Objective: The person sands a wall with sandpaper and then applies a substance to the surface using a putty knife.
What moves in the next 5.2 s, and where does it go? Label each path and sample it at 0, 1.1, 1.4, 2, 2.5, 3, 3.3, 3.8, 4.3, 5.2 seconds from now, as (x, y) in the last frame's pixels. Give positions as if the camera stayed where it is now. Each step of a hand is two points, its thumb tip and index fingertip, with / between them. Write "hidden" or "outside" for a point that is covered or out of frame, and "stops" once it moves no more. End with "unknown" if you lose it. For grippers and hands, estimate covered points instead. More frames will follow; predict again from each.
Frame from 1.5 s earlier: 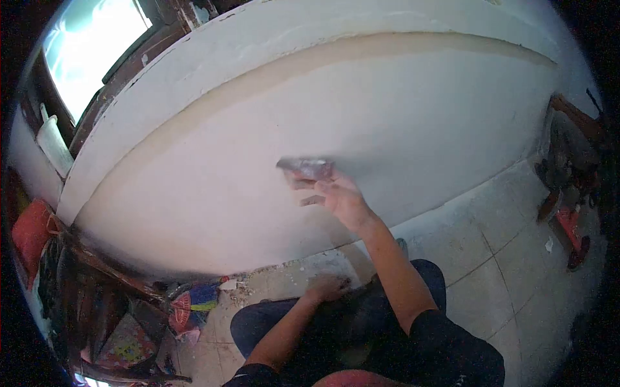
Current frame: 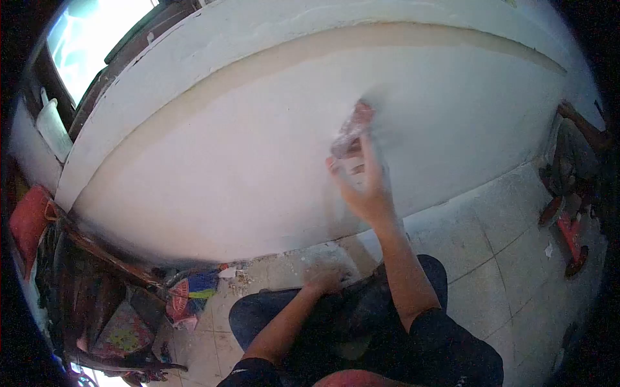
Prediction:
folded sandpaper sheet: (353, 131) (291, 164) (361, 126) (309, 178) (380, 134) (374, 115) (369, 155) (375, 112) (359, 122) (357, 125)
right hand: (329, 165)/(352, 120) (280, 210)/(298, 161) (318, 165)/(358, 124) (281, 213)/(309, 174) (327, 158)/(377, 129) (315, 150)/(368, 112) (321, 179)/(359, 149) (325, 151)/(374, 112) (310, 159)/(357, 121) (311, 164)/(354, 125)

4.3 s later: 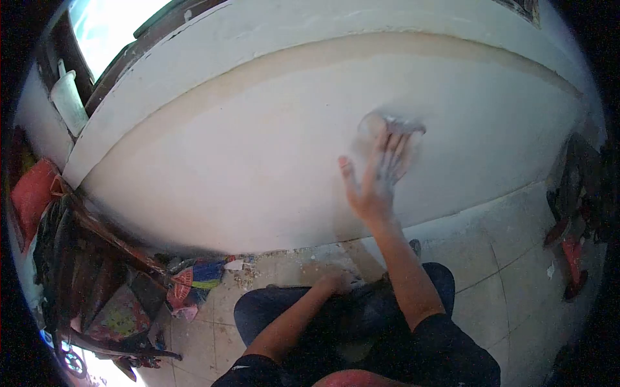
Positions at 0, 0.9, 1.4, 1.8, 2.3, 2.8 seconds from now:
folded sandpaper sheet: (393, 126) (391, 128) (396, 120) (394, 121) (377, 147) (368, 167)
right hand: (341, 158)/(390, 125) (342, 163)/(387, 129) (347, 158)/(392, 124) (349, 159)/(389, 125) (337, 178)/(375, 146) (329, 191)/(358, 162)

